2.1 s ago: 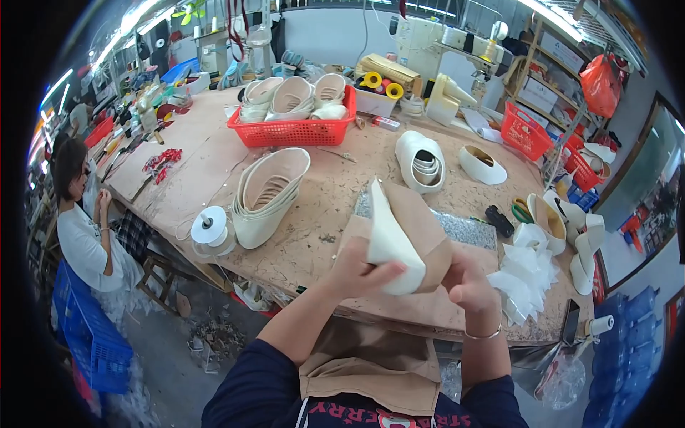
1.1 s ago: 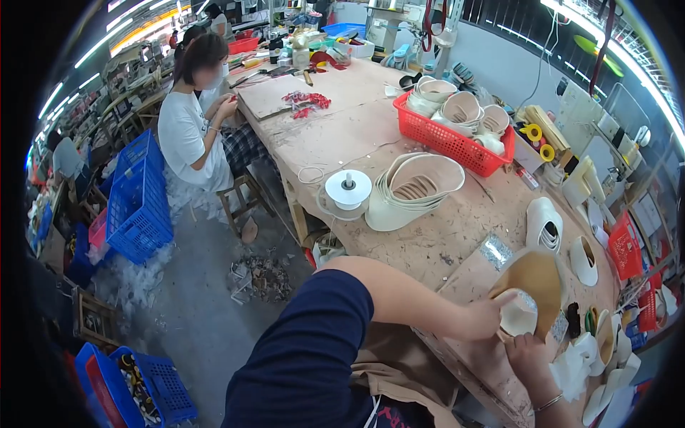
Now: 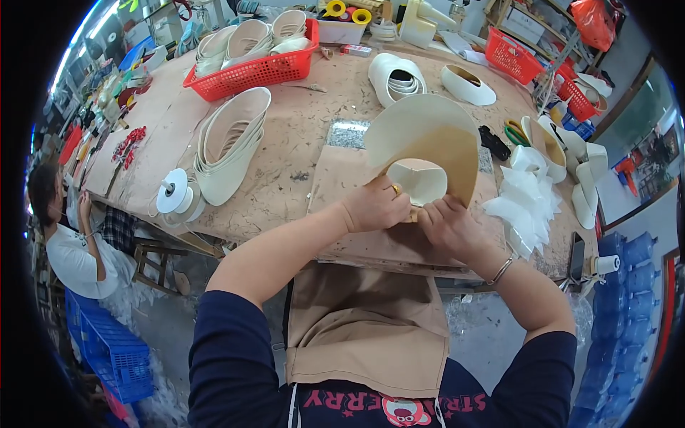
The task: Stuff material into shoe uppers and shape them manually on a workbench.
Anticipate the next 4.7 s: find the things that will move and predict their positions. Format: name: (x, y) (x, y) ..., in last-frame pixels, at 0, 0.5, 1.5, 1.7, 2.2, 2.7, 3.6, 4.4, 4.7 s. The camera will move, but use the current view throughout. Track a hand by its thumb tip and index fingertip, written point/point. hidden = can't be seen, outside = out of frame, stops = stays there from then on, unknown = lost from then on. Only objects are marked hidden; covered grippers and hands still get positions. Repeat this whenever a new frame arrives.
cream shoe upper with tan lining: (424, 155) (407, 151) (426, 158) (429, 154) (420, 160) (405, 159) (393, 160) (382, 160) (377, 163)
left hand: (398, 209)/(392, 206) (402, 199)/(392, 195) (414, 208)/(411, 201) (400, 212)/(405, 198) (399, 212)/(399, 205) (385, 204)/(384, 202) (372, 198)/(370, 197) (354, 196)/(354, 194) (357, 192)/(354, 193)
right hand: (434, 225)/(430, 214) (431, 198)/(431, 194) (417, 236)/(423, 213) (418, 233)/(422, 213) (420, 231)/(418, 213) (417, 229)/(412, 212) (405, 223)/(397, 208) (387, 220)/(381, 204) (383, 216)/(376, 201)

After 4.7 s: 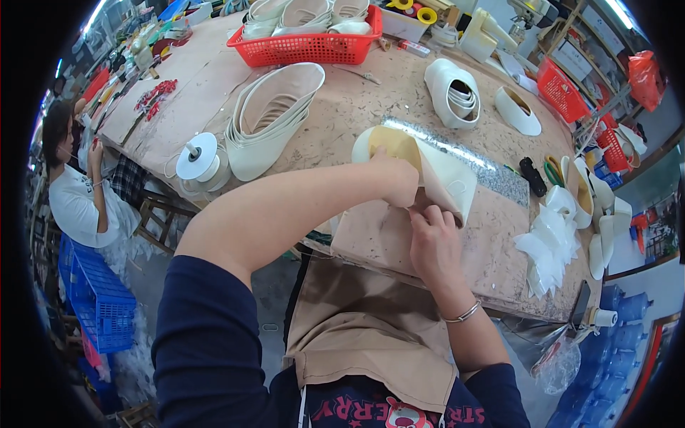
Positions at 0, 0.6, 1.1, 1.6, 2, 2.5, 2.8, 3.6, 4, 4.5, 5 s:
cream shoe upper with tan lining: (424, 171) (413, 168) (412, 168) (388, 161) (409, 200) (414, 188) (411, 181) (388, 141) (451, 181) (477, 166) (480, 183)
left hand: (397, 196)/(393, 196) (381, 192)/(378, 191) (376, 187)/(376, 188) (371, 187)/(363, 183) (414, 266)/(420, 242) (428, 278)/(428, 228) (418, 238)/(412, 210) (416, 218)/(420, 212) (390, 237)/(388, 234) (429, 214)/(428, 215) (312, 64)/(298, 43)
right hand: (418, 227)/(415, 210) (405, 221)/(405, 208) (383, 220)/(386, 201) (372, 216)/(374, 196) (377, 207)/(379, 184) (397, 223)/(396, 196) (412, 235)/(409, 216) (458, 188)/(469, 173) (432, 233)/(424, 214) (440, 199)/(443, 192) (454, 226)/(453, 215)

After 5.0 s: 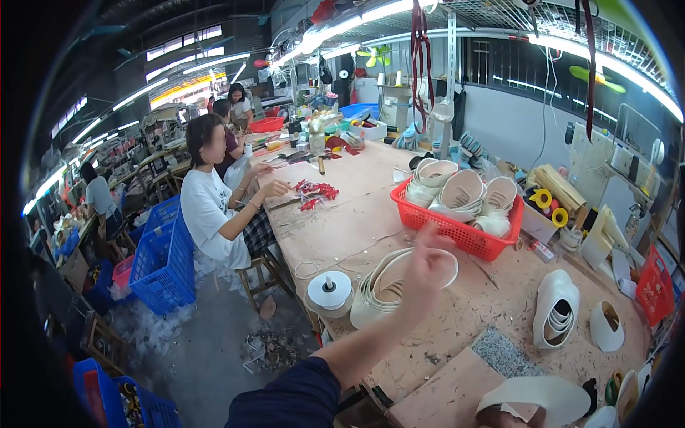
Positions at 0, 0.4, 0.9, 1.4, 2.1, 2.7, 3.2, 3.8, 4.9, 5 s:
cream shoe upper with tan lining: (535, 398) (511, 406) (507, 386) (516, 399) (525, 411) (523, 410) (542, 396) (547, 394) (523, 372) (521, 371)
left hand: (453, 269)/(449, 245) (522, 293)/(523, 249) (401, 240)/(368, 211) (536, 418)/(548, 414) outside outside (513, 426)/(524, 422) (482, 422)/(485, 416) (450, 411)/(467, 404) (449, 418)/(468, 403)
right hand: (493, 427)/(498, 417) (521, 354)/(530, 348) (484, 261)/(491, 251) (526, 317)/(524, 304) (543, 380)/(544, 373) (528, 408)/(530, 402) (515, 421)/(517, 416) (509, 421)/(512, 419) (488, 407)/(488, 403) (487, 407)/(488, 403)

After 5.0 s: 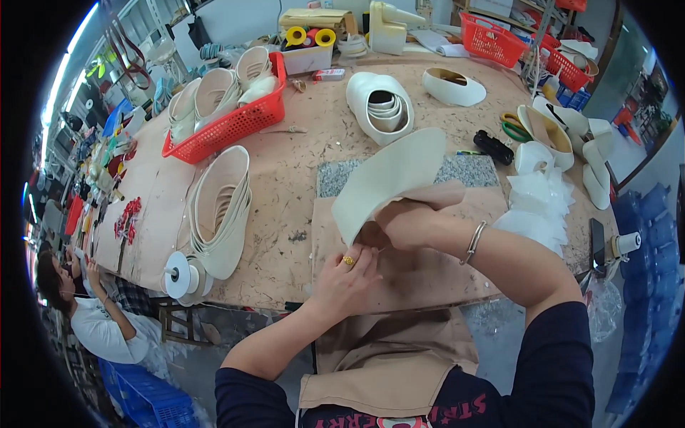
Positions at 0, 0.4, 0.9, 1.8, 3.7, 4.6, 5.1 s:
cream shoe upper with tan lining: (391, 184) (396, 183) (393, 186) (395, 189) (369, 158) (409, 172) (370, 198)
left hand: (376, 277)/(374, 251) (401, 283)/(383, 251) (399, 282)/(380, 250) (419, 277)/(399, 247) (378, 211)/(374, 201) (400, 220)/(405, 212) (366, 230)/(355, 210)
right hand: (397, 238)/(395, 233) (400, 238)/(392, 228) (411, 229)/(404, 218) (421, 224)/(424, 216) (397, 157)/(371, 164) (451, 194)/(462, 184) (375, 269)/(372, 255)

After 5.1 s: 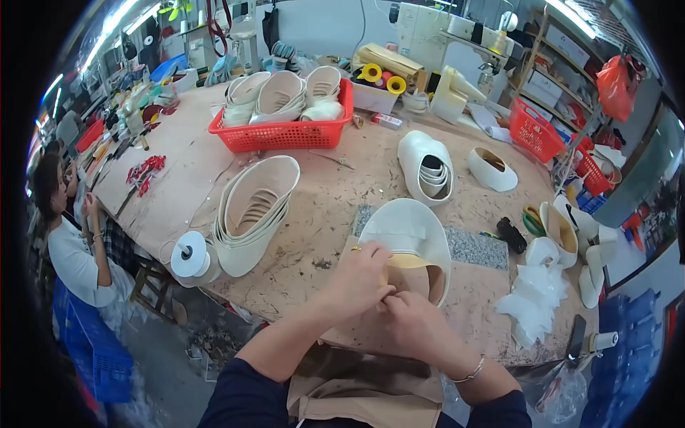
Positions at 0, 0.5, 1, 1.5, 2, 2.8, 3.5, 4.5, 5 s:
cream shoe upper with tan lining: (407, 251) (407, 276) (409, 299) (409, 331) (403, 322) (402, 326) (411, 325) (417, 328) (408, 328)
left hand: (393, 278)/(389, 257) (380, 282)/(379, 275) (380, 290)/(381, 286) (376, 297)/(374, 279) (377, 361)/(370, 332) (376, 331)/(384, 314) (384, 333)/(397, 317) (404, 293)/(412, 288) (386, 337)/(392, 327)
right hand: (391, 315)/(391, 302) (439, 263)/(440, 260) (438, 278)/(439, 272) (399, 310)/(391, 292) (390, 306)/(397, 295) (398, 294)/(405, 284) (421, 295)/(419, 288) (413, 323)/(414, 314) (409, 316)/(412, 302)

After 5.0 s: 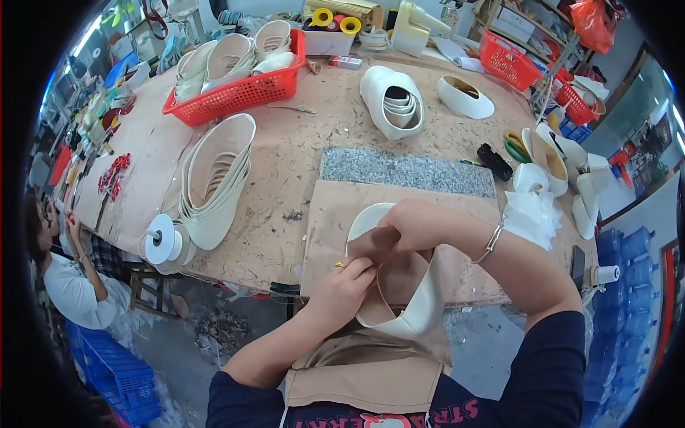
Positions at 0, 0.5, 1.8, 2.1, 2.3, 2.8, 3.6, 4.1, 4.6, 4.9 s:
cream shoe upper with tan lining: (394, 270) (400, 274) (402, 274) (409, 269) (406, 268) (383, 196) (361, 246) (358, 235) (172, 130) (214, 161)
left hand: (373, 283)/(376, 271) (369, 287)/(390, 260) (395, 276)/(411, 253) (407, 270)/(414, 251) (432, 291)/(446, 255) (403, 220)/(400, 202) (431, 284)/(418, 264) (355, 287)/(333, 244) (219, 177)/(217, 177) (238, 220)/(221, 190)
right hand: (393, 257)/(394, 241) (395, 249)/(398, 236) (425, 252)/(422, 225) (450, 257)/(456, 244) (448, 258)/(460, 254) (417, 231)/(425, 229) (425, 226)/(417, 213) (424, 218)/(414, 234) (386, 268)/(388, 256) (429, 178)/(428, 179)

